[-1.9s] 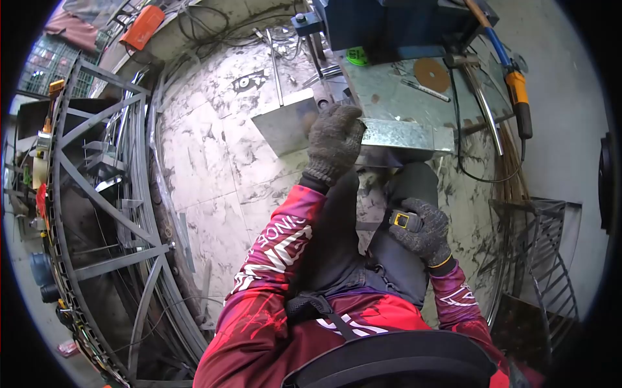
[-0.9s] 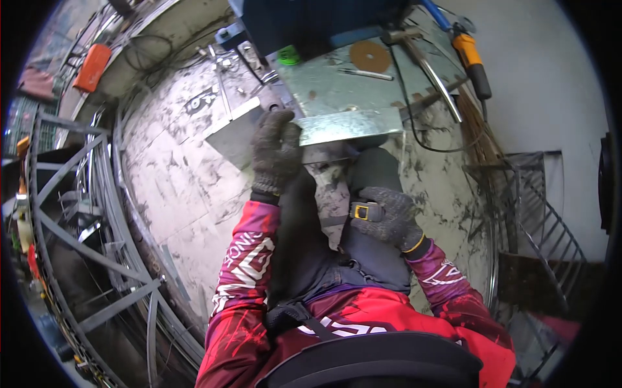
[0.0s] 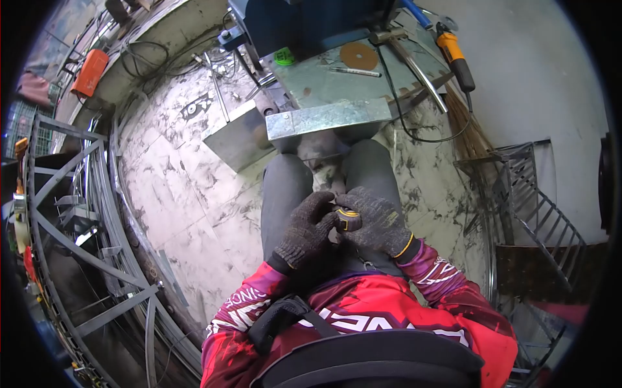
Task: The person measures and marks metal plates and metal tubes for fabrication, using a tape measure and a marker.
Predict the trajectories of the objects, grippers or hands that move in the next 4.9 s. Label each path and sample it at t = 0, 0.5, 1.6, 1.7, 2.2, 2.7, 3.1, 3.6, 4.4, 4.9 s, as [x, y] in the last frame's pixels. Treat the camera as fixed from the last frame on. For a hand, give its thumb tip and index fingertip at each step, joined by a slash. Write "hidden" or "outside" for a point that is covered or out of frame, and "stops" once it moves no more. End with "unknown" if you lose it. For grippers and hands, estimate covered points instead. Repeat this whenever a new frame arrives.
yellow and black tape measure: [348, 220] [344, 216] [349, 216] [350, 217] [346, 193] [416, 118] [407, 122] [404, 124] [407, 124] [402, 126]
left hand: [333, 214]/[331, 197] [325, 211]/[326, 200] [328, 212]/[331, 196] [327, 212]/[331, 197] [290, 193]/[291, 190] [257, 128]/[255, 124] [261, 130]/[259, 133] [263, 130]/[260, 130] [269, 129]/[265, 116] [267, 127]/[263, 116]
right hand: [340, 229]/[339, 202] [339, 224]/[338, 200] [341, 222]/[342, 192] [342, 226]/[341, 194] [342, 198]/[335, 174] [416, 119]/[412, 98] [407, 122]/[402, 101] [405, 122]/[399, 102] stops

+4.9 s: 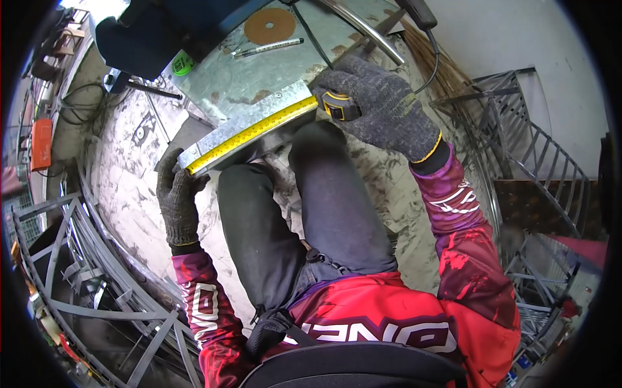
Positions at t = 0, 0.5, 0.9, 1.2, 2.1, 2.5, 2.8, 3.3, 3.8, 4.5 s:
yellow and black tape measure: [339, 107] [340, 103] [343, 102] [343, 104] [336, 98] stops
left hand: [181, 165]/[177, 149] [185, 166]/[187, 148] [187, 165]/[187, 148] [186, 168]/[185, 162] [186, 167]/[188, 169] [187, 166]/[190, 168] [187, 166]/[190, 167] [194, 169]/[180, 159] [201, 176]/[201, 161] [225, 177]/[221, 156]
right hand: [337, 110]/[323, 80] [338, 109]/[323, 79] [338, 109]/[324, 78] [340, 112]/[327, 77] [331, 102]/[320, 82] stops

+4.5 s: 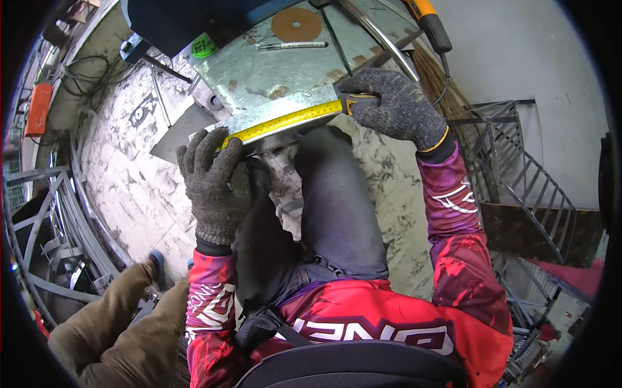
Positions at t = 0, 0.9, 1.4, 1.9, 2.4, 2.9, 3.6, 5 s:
left hand: [237, 164]/[237, 142] [251, 164]/[250, 140] [257, 166]/[257, 137] stops

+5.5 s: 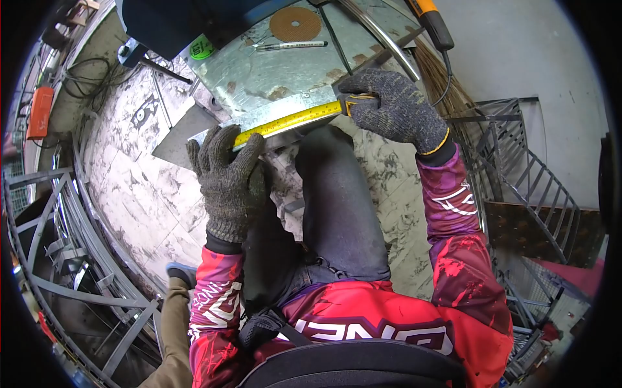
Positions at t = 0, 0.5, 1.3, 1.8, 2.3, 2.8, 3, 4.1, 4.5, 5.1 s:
right hand: [350, 109]/[345, 86] [348, 111]/[345, 87] [349, 108]/[342, 87] [349, 107]/[341, 88] [345, 110]/[338, 87] [363, 85]/[374, 58] [382, 86]/[376, 74] [385, 95]/[373, 88] stops

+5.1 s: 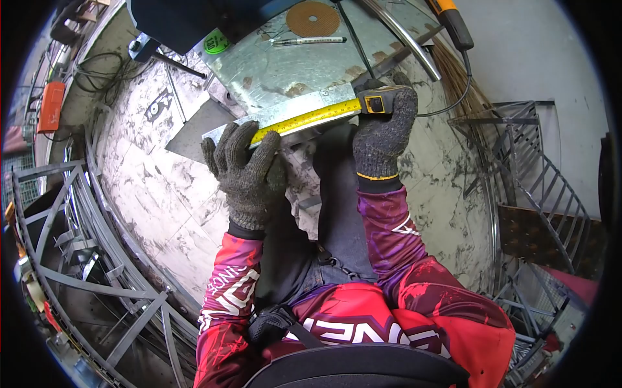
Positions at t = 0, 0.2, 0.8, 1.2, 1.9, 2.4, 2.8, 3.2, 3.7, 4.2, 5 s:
white marker pen: [311, 41] [311, 41] [311, 41] [311, 41] [311, 41] [311, 41] [311, 41] [291, 33] [293, 44] [290, 49] [286, 53]
right hand: [405, 95]/[392, 88] [406, 97]/[395, 93] [402, 87]/[388, 88] [408, 86]/[390, 87] [391, 94]/[373, 91] [392, 100]/[385, 95] [315, 38]/[312, 24] [299, 30]/[295, 24] [295, 47]/[297, 36] [293, 50]/[290, 39] [289, 58]/[289, 42]

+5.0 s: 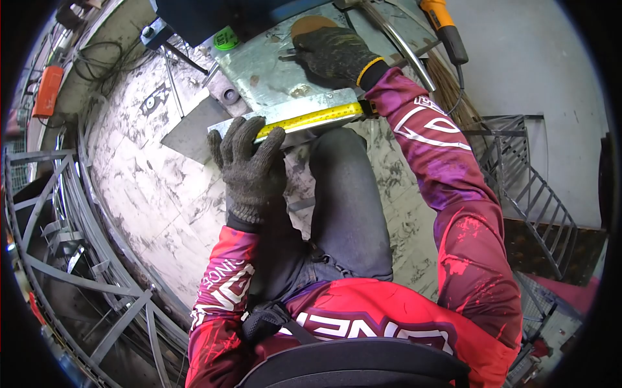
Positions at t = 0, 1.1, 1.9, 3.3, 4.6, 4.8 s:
white marker pen: [294, 55] [294, 55] [294, 58] [361, 121] [324, 154] [328, 156]
right hand: [297, 61]/[297, 46] [292, 54]/[292, 42] [298, 58]/[295, 39] [385, 143]/[361, 114] [309, 154]/[316, 146] [313, 155]/[321, 148]

